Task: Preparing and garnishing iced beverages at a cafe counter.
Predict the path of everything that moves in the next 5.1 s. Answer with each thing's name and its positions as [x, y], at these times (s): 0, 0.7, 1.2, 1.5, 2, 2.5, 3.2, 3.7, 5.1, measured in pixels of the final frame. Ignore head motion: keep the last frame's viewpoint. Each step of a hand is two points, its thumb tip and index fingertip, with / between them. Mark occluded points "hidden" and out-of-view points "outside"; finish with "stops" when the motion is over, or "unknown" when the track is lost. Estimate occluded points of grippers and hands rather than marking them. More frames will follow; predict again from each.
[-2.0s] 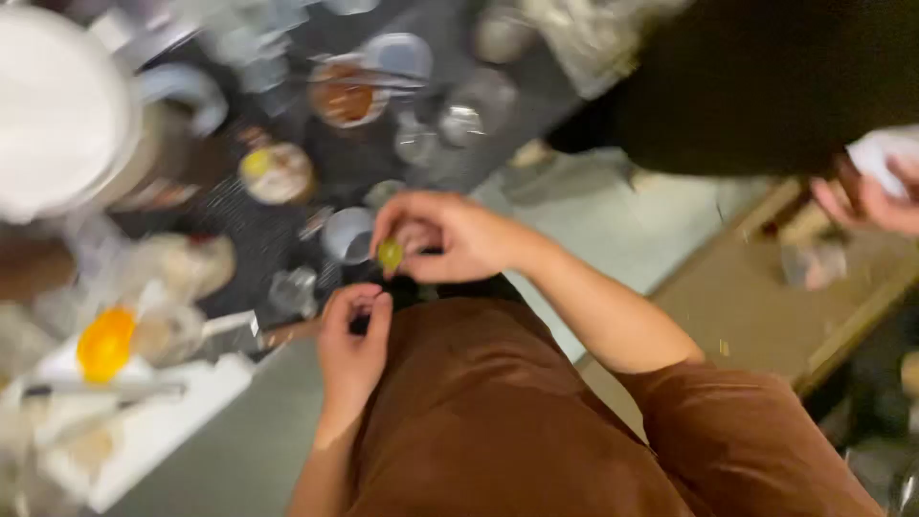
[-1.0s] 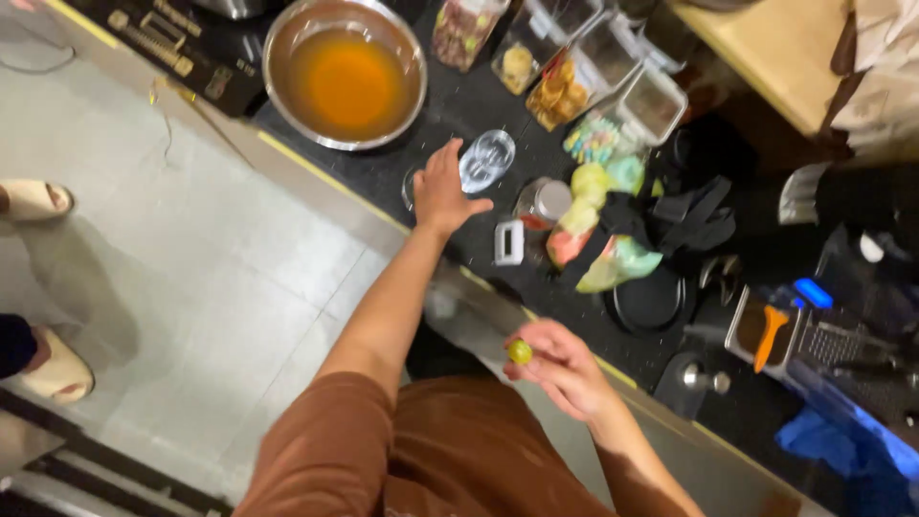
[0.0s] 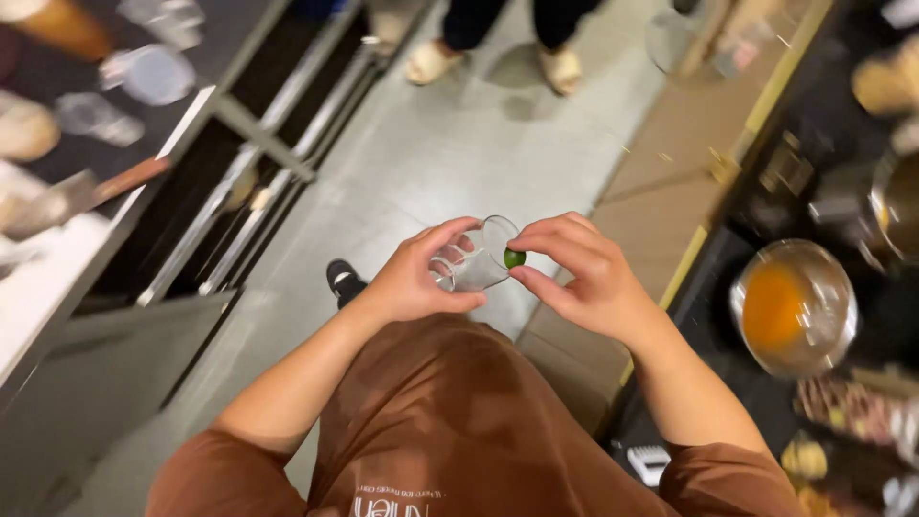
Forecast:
green citrus half: [514, 257] [59, 133] outside outside outside outside outside outside outside
clear can-shaped drinking glass: [474, 256] [68, 152] outside [15, 17] [31, 113] [12, 137] outside outside outside
left hand: [480, 301]/[479, 225] [94, 182]/[4, 121] [22, 61]/outside [33, 38]/outside [47, 133]/outside [25, 162]/outside outside outside outside
right hand: [517, 274]/[514, 246] [51, 142]/[23, 112] outside outside outside outside outside outside outside

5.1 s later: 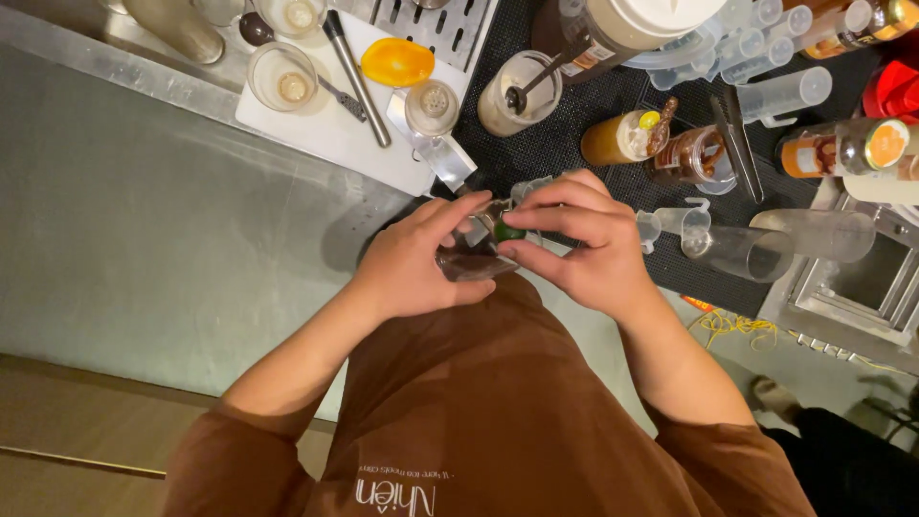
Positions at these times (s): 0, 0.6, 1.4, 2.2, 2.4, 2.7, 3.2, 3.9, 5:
green citrus half: [505, 230] [456, 225] hidden [399, 147] [399, 147] [399, 147] [399, 147] hidden hidden
clear can-shaped drinking glass: [477, 244] [429, 256] [326, 214] [348, 229] [337, 238] [318, 250] [286, 313] outside outside
left hand: [488, 293]/[489, 196] [427, 303]/[433, 208] [345, 265]/[322, 175] [356, 281]/[352, 196] [348, 290]/[329, 203] [332, 304]/[304, 218] [328, 352]/[259, 291] outside outside
right hand: [505, 252]/[515, 220] [466, 241]/[458, 216] [402, 151]/[408, 147] [372, 182]/[361, 176] [349, 204]/[354, 183] [322, 214]/[331, 200] [263, 41]/[222, 6] outside outside

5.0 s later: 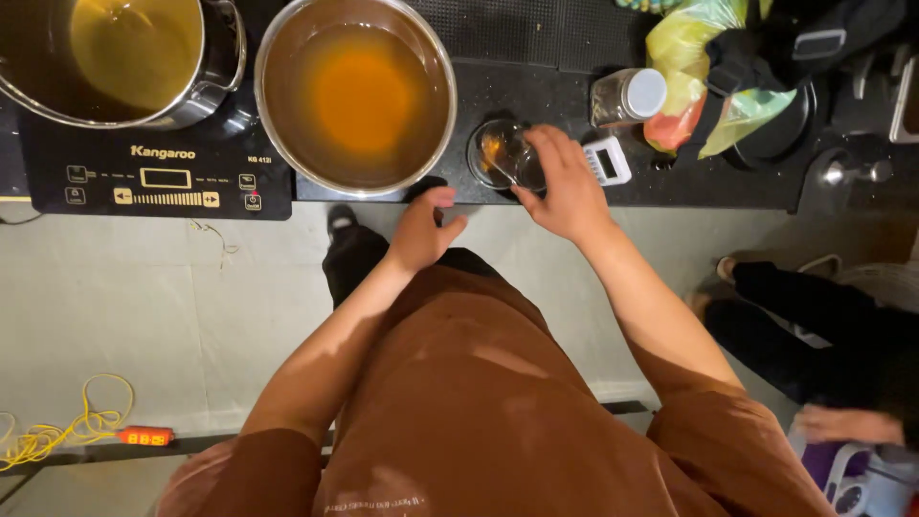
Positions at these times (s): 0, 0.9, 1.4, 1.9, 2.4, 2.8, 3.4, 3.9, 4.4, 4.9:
clear can-shaped drinking glass: [514, 155] [498, 151] [501, 156] [496, 159] [507, 157] stops
right hand: [518, 193]/[529, 135] [529, 183]/[488, 132] [541, 186]/[490, 150] [519, 187]/[480, 157] [531, 191]/[497, 155] [542, 181]/[491, 146] [531, 184]/[495, 147] [544, 180]/[490, 169] [535, 186]/[500, 147] [521, 192]/[511, 142]

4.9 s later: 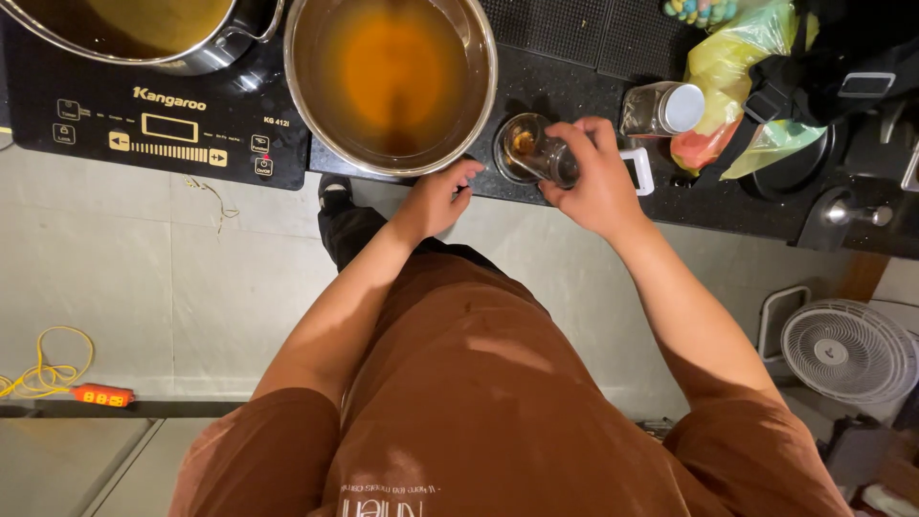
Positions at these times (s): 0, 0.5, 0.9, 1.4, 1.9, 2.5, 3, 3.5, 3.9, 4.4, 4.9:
clear can-shaped drinking glass: [541, 151] [562, 152] [563, 160] [554, 159] [558, 150] [563, 134] [553, 156] [614, 216] [654, 365] outside outside
left hand: [467, 193]/[479, 168] [468, 192]/[479, 167] [468, 192]/[480, 167] [470, 193]/[481, 168] [469, 192]/[480, 168] [472, 190]/[482, 167] [472, 191]/[482, 168] [538, 260]/[544, 229] [632, 408]/[668, 352] outside outside
right hand: [548, 188]/[548, 134] [571, 176]/[603, 140] [565, 192]/[598, 146] [566, 198]/[566, 154] [557, 182]/[582, 107] [551, 167]/[563, 74] [541, 185]/[542, 118] [581, 257]/[646, 238] [645, 429]/[690, 442] outside outside

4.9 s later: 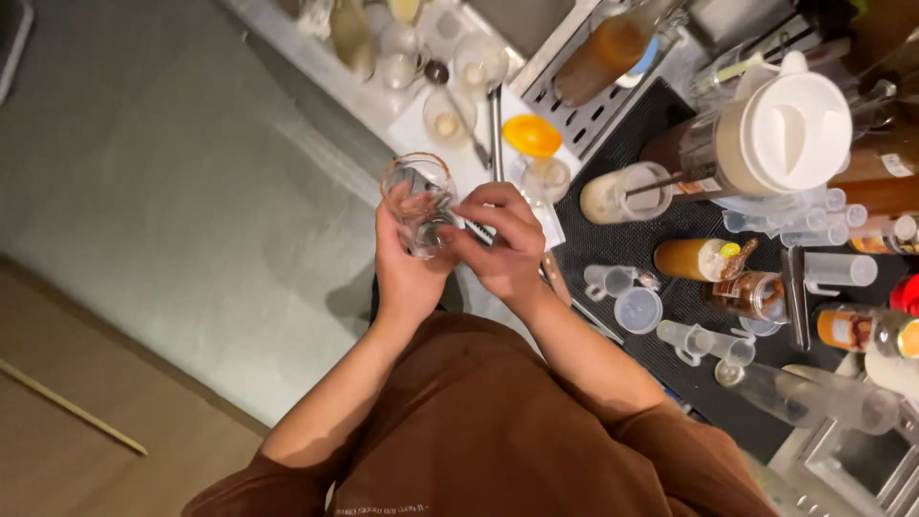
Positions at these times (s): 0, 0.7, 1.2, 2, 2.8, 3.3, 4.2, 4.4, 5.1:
clear can-shaped drinking glass: [421, 204] [292, 17] [505, 183] [598, 280] [616, 256] [617, 255] [613, 252] stops
metal tongs: [797, 297] [797, 297] [797, 297] [791, 288] [751, 309] [756, 298] [788, 326] [762, 303] [759, 301]
brown tamarind pod garnish: [740, 258] [740, 258] [740, 258] [740, 258] [740, 258] [739, 277] [776, 287] hidden hidden
left hand: [464, 239]/[408, 185] [352, 56]/outside [511, 239]/[529, 164] [616, 303]/[600, 250] [619, 278]/[623, 227] [618, 279]/[625, 228] [613, 276]/[615, 228] [608, 278]/[609, 227] [582, 294]/[582, 231]
right hand: [443, 233]/[459, 210] [403, 48]/outside [572, 319]/[580, 271] [790, 318]/[819, 313] [750, 332]/[762, 325] [749, 328]/[765, 321] [788, 344]/[805, 334] [760, 327]/[777, 320] [762, 326]/[773, 311]

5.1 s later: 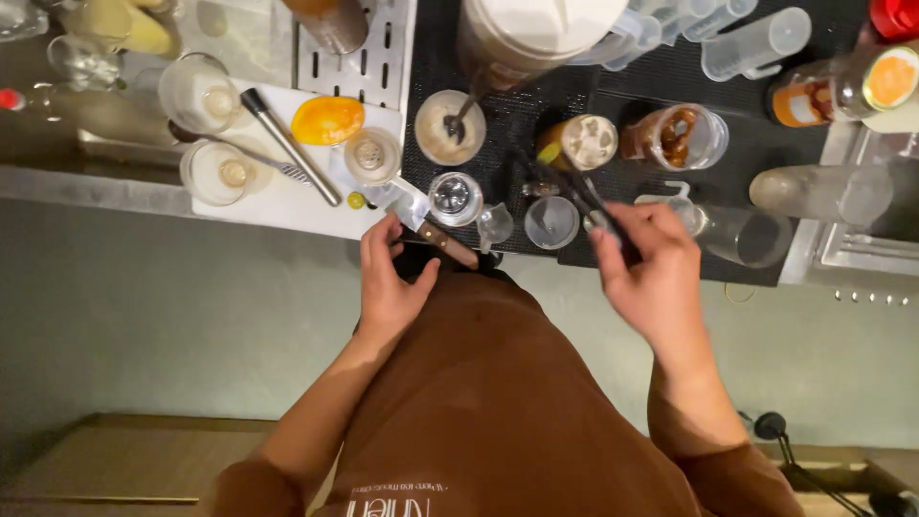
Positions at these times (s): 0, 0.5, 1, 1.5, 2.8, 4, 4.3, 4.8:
clear can-shaped drinking glass: [454, 198] [454, 198] [454, 198] [455, 196] outside outside outside outside
glass of foamy iced tea: [579, 144] [579, 144] [579, 144] [579, 144] outside outside outside outside
metal tongs: [589, 201] [329, 194] [732, 121] [711, 140] [711, 140] [711, 140] [711, 140] hidden
yellow-green kumquat half garnish: [549, 152] [317, 172] [327, 162] stops
left hand: [438, 265]/[391, 211] [339, 267]/[305, 252] [427, 244]/[407, 224] [471, 221]/[437, 174] outside outside outside outside
right hand: [597, 233]/[605, 208] [364, 223]/[366, 210] [716, 152]/[740, 143] [590, 184]/[649, 126] outside outside outside outside

